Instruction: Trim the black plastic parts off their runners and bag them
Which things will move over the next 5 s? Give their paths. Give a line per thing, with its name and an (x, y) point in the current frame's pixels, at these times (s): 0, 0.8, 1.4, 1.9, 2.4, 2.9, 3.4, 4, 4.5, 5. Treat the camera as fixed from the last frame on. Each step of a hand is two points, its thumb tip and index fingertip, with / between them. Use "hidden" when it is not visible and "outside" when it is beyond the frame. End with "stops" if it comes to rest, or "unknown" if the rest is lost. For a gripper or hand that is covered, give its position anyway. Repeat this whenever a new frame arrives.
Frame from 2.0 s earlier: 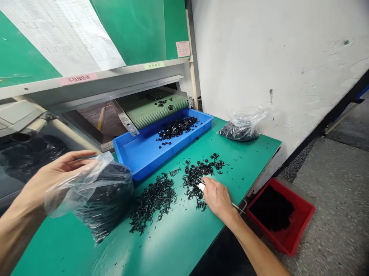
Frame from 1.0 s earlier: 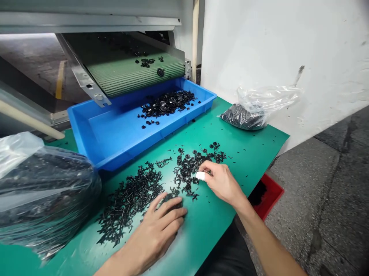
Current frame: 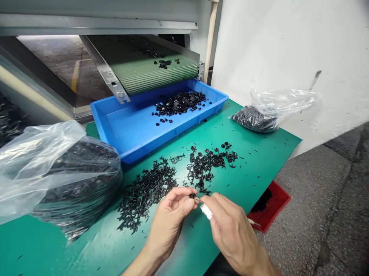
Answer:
thin trimming knife: (249, 221) hidden hidden hidden hidden (247, 239) (244, 239) (240, 232) (238, 227) (238, 227)
small black plastic part: (192, 196) (178, 194) hidden hidden hidden hidden hidden hidden hidden hidden
left hand: (194, 199)/(191, 193) (181, 195)/(181, 193) (184, 193)/(187, 191) (186, 195)/(190, 193) (190, 198)/(189, 195) (192, 202)/(190, 196) (191, 203)/(189, 199) (185, 198)/(182, 196) (173, 189)/(175, 188) (186, 199)/(189, 202)
right hand: (214, 208)/(200, 208) (215, 191)/(205, 191) (210, 187)/(201, 189) (212, 203)/(194, 201) (215, 213)/(200, 212) (208, 214)/(196, 203) (206, 213)/(195, 199) (210, 204)/(203, 212) (199, 208)/(191, 208) (201, 207)/(185, 203)

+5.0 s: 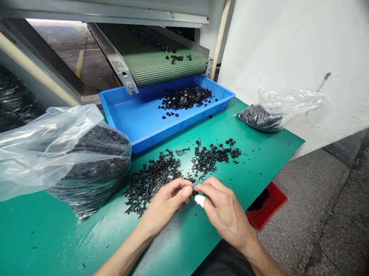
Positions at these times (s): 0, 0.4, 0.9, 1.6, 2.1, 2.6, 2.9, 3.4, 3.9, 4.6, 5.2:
thin trimming knife: (241, 216) (241, 216) (242, 215) (245, 198) (246, 189) (250, 198) (254, 205) (248, 210) (256, 190) (239, 175) hidden
small black plastic part: (194, 192) (189, 183) (193, 183) (193, 186) hidden hidden hidden hidden hidden hidden hidden
left hand: (192, 186)/(195, 190) (189, 181)/(190, 178) (193, 182)/(191, 183) (192, 186)/(189, 184) (191, 166)/(197, 170) (204, 173)/(204, 170) (205, 174)/(202, 171) (205, 176)/(200, 174) (198, 165)/(195, 164) (171, 148)/(175, 150) (192, 159)/(194, 166)
right hand: (206, 196)/(191, 191) (213, 197)/(198, 184) (209, 197)/(198, 190) (210, 192)/(203, 198) (217, 173)/(207, 174) (223, 179)/(206, 168) (221, 187)/(209, 177) (216, 189)/(206, 180) (226, 167)/(218, 164) (210, 163)/(201, 162) (211, 166)/(200, 155)

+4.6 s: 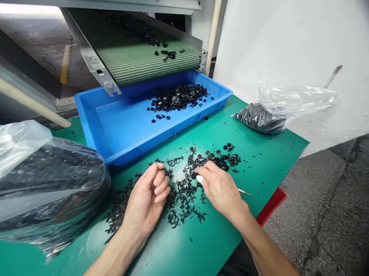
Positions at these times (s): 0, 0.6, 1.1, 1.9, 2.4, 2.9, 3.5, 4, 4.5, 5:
thin trimming knife: (240, 191) hidden hidden (258, 219) (250, 231) (237, 202) (228, 180) (252, 204) (250, 211) (249, 219)
small black plastic part: hidden (193, 178) (193, 181) (192, 188) (193, 191) hidden hidden hidden hidden hidden
left hand: (159, 165)/(163, 167) (185, 176)/(188, 183) (191, 184)/(194, 177) (194, 190)/(198, 186) (196, 193)/(196, 188) (181, 179)/(184, 178) (166, 166)/(170, 172) (175, 174)/(180, 181) (186, 179)/(188, 189) (190, 186)/(189, 179)
right hand: (207, 177)/(196, 174) (208, 182)/(194, 169) (216, 195)/(198, 181) (223, 204)/(202, 192) (208, 203)/(196, 194) (209, 186)/(203, 194) (194, 177)/(189, 183) (210, 185)/(195, 182) (207, 183)/(193, 184) (211, 193)/(195, 189)

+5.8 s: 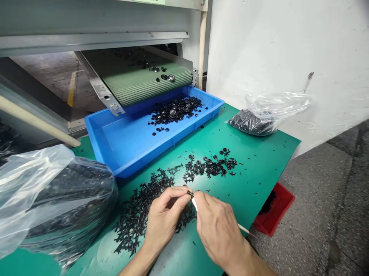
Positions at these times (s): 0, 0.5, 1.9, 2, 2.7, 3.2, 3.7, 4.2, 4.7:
thin trimming knife: (240, 227) (230, 191) (234, 219) (234, 220) (231, 201) (229, 191) (237, 194) hidden hidden
left hand: (186, 196)/(188, 196) (165, 175)/(168, 175) (183, 186)/(180, 185) (183, 186)/(180, 185) (180, 183)/(179, 181) (174, 179)/(174, 178) (176, 180)/(178, 177) (177, 177)/(181, 183) (183, 184)/(187, 184)
right hand: (203, 203)/(194, 206) (199, 185)/(189, 187) (199, 197)/(191, 202) (197, 197)/(189, 200) (206, 187)/(200, 193) (198, 178)/(193, 179) (205, 183)/(200, 188) (196, 182)/(187, 184) (203, 194)/(186, 185)

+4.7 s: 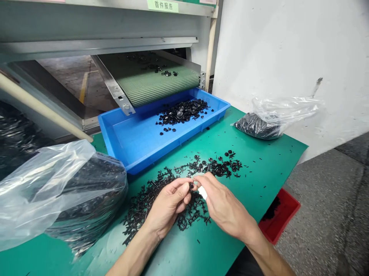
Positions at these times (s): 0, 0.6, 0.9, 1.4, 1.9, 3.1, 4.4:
thin trimming knife: hidden (243, 225) (240, 230) (234, 230) (229, 230) hidden (245, 235)
small black plastic part: hidden hidden hidden hidden (188, 191) (196, 188) (193, 188)
left hand: (190, 182)/(193, 182) (191, 184)/(190, 182) (194, 187)/(192, 186) (189, 183)/(188, 184) (170, 169)/(171, 171) (196, 189)/(199, 186) (197, 191)/(195, 190)
right hand: (209, 192)/(193, 184) (205, 197)/(197, 199) (199, 198)/(193, 196) (202, 192)/(198, 201) (198, 207)/(191, 211) (217, 199)/(204, 190) (203, 200)/(196, 200)

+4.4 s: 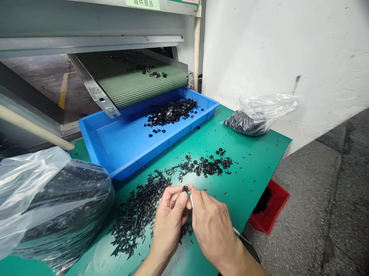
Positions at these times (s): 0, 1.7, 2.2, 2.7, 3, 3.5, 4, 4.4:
thin trimming knife: (236, 231) (248, 197) (244, 190) (243, 187) (244, 188) (249, 189) hidden hidden
larger round black plastic part: hidden hidden hidden hidden hidden (206, 167) (210, 172) (215, 189)
right hand: (194, 201)/(188, 201) (221, 174)/(216, 175) (219, 172)/(210, 169) (217, 170)/(209, 168) (217, 170)/(210, 165) (222, 170)/(211, 164) (221, 176)/(211, 173) (223, 181)/(214, 179)

